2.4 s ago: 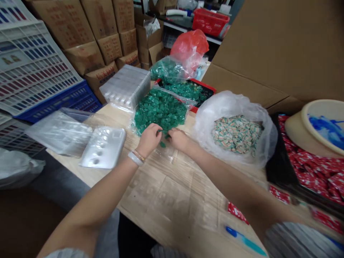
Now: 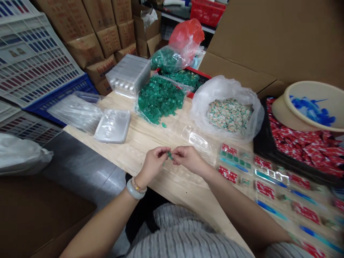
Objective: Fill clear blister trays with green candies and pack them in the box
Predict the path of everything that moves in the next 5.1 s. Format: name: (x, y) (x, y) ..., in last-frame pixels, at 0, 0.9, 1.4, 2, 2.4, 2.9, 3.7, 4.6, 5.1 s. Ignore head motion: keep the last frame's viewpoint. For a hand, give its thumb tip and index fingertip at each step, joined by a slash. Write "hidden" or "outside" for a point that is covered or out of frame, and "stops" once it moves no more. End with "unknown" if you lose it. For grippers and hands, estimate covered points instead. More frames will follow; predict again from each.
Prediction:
green square candy: hidden (172, 158) (160, 164) (162, 167) (163, 169) (165, 172) stops
green square candy: (170, 154) (175, 158) (166, 168) (168, 171) (169, 173) (171, 176) stops
green square candy: hidden hidden hidden hidden hidden hidden (172, 169) (170, 169) (186, 172)
clear blister tray: (173, 173) (173, 173) (173, 173) (179, 186) (180, 184) (177, 176) stops
left hand: (168, 155)/(171, 150) (171, 162)/(173, 159) (159, 167)/(163, 162) (175, 192)/(180, 184) (177, 177)/(181, 167) (162, 122)/(164, 121) (175, 174)/(177, 169) (177, 171)/(174, 168) (188, 176)/(188, 169)
right hand: (172, 157)/(173, 159) (175, 161)/(173, 159) (170, 172)/(172, 164) (200, 174)/(201, 175) (205, 163)/(205, 165) (168, 115)/(165, 114) (181, 183)/(178, 182) (176, 185)/(176, 179) (189, 177)/(189, 176)

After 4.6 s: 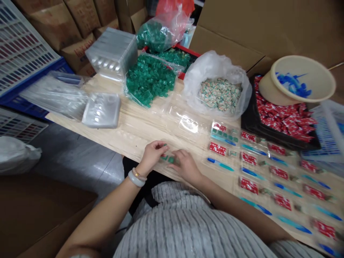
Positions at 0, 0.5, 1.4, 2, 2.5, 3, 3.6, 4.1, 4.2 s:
green square candy: (164, 146) (179, 146) (184, 151) (179, 161) stops
green square candy: hidden hidden hidden hidden hidden hidden (156, 95) (176, 125) (183, 136)
green square candy: hidden hidden hidden hidden hidden (147, 97) (150, 97) (170, 119) (176, 132)
left hand: (170, 146)/(168, 145) (181, 148)/(181, 143) (185, 148)/(183, 150) (173, 161)/(175, 150) (145, 103)/(145, 98) (151, 101)/(147, 92) (152, 92)/(152, 95) (176, 120)/(173, 120) (183, 131)/(181, 132)
right hand: (170, 160)/(171, 155) (182, 148)/(182, 148) (186, 156)/(184, 151) (179, 164)/(179, 158) (156, 96)/(152, 95) (151, 98)/(151, 93) (159, 96)/(160, 92) (175, 126)/(171, 125) (185, 137)/(180, 133)

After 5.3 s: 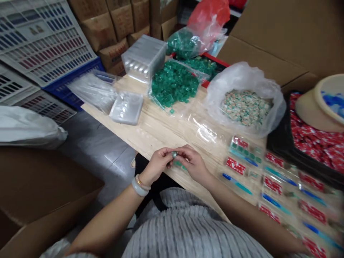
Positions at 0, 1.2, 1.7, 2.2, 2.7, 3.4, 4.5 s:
green square candy: (175, 154) (152, 139) (167, 142) stops
green square candy: hidden hidden hidden (173, 110) (172, 118) (156, 131) (153, 133)
left hand: (176, 154)/(177, 153) (146, 145)/(148, 137) (153, 149)/(159, 138) (165, 107)/(166, 106) (157, 136)/(161, 133) (149, 141)/(150, 128) (162, 99)/(162, 99)
right hand: (177, 155)/(174, 151) (155, 141)/(156, 140) (165, 128)/(163, 125) (172, 110)/(170, 109) (172, 115)/(169, 114) (156, 132)/(154, 129) (168, 105)/(168, 105)

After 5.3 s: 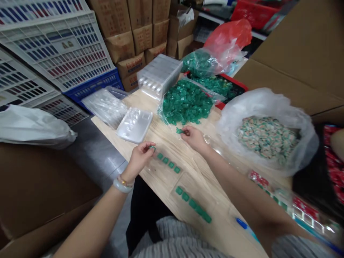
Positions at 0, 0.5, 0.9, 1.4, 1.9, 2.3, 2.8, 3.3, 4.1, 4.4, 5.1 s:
green square candy: (185, 132) (185, 131) (177, 137) (181, 133) (182, 135) (188, 136) (218, 153) (246, 165) (238, 205) (221, 191) (216, 182)
green square candy: hidden hidden hidden hidden hidden hidden (214, 153) (218, 165) hidden hidden (207, 184)
left hand: (157, 148)/(156, 145) (156, 153)/(158, 147) (156, 154)/(159, 149) (156, 151)/(158, 144) (157, 155)/(161, 151) (167, 146)/(168, 136) (216, 155)/(219, 151) (222, 166)/(220, 165) (214, 203)/(209, 201) (215, 192)/(214, 191) (210, 190)/(215, 189)
right hand: (181, 135)/(180, 132) (185, 135)/(181, 131) (179, 139)/(173, 134) (180, 135)/(175, 131) (182, 137)/(177, 133) (192, 135)/(190, 131) (224, 155)/(221, 148) (252, 172)/(253, 165) (252, 215)/(247, 205) (228, 197)/(225, 190) (223, 188)/(215, 182)

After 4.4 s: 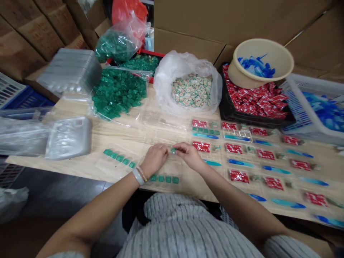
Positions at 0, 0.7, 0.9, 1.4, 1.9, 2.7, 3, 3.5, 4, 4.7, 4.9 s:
green square candy: (174, 150) (171, 146) (172, 146) (171, 144) (170, 143) hidden hidden (171, 145) stops
green square candy: hidden (159, 152) (159, 150) (163, 147) (154, 147) (163, 143) (165, 142) (167, 147) (167, 143) stops
left hand: (167, 154)/(168, 154) (162, 155)/(166, 152) (159, 154)/(167, 147) (165, 148)/(168, 144) (158, 147)/(161, 144) (165, 146)/(166, 141) (166, 144)/(168, 139) (168, 150)/(172, 146) (170, 146)/(170, 143) (171, 147)/(169, 144) (168, 147)/(169, 144)
right hand: (177, 152)/(174, 148) (173, 147)/(168, 147) (171, 148)/(167, 145) (165, 149)/(160, 145) (169, 145)/(166, 144) (167, 143)/(167, 143) (167, 141)/(169, 143) (176, 136)/(174, 138) (176, 136)/(175, 138) (178, 140)/(177, 142) (175, 142)/(173, 143)

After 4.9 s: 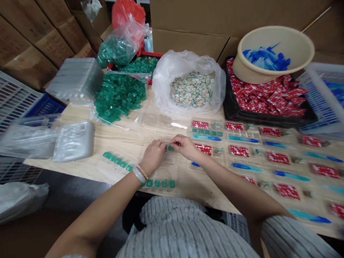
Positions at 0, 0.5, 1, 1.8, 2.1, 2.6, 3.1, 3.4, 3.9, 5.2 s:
green square candy: (167, 148) (163, 148) (162, 149) (160, 146) stops
left hand: (166, 150)/(167, 147) (161, 151)/(164, 146) (160, 152)/(162, 147) (156, 148)/(161, 141) (149, 139)/(153, 131) (167, 135)/(166, 133) (129, 106)/(132, 106) (132, 108)/(136, 109) (122, 114)/(123, 117) (124, 112)/(124, 113)
right hand: (173, 144)/(170, 146) (168, 144)/(165, 147) (165, 144)/(164, 148) (146, 102)/(146, 105) (140, 55)/(143, 59) (148, 53)/(147, 50) (138, 72)/(134, 68) (141, 96)/(137, 97) (137, 106)/(134, 107) (125, 113)/(124, 111)

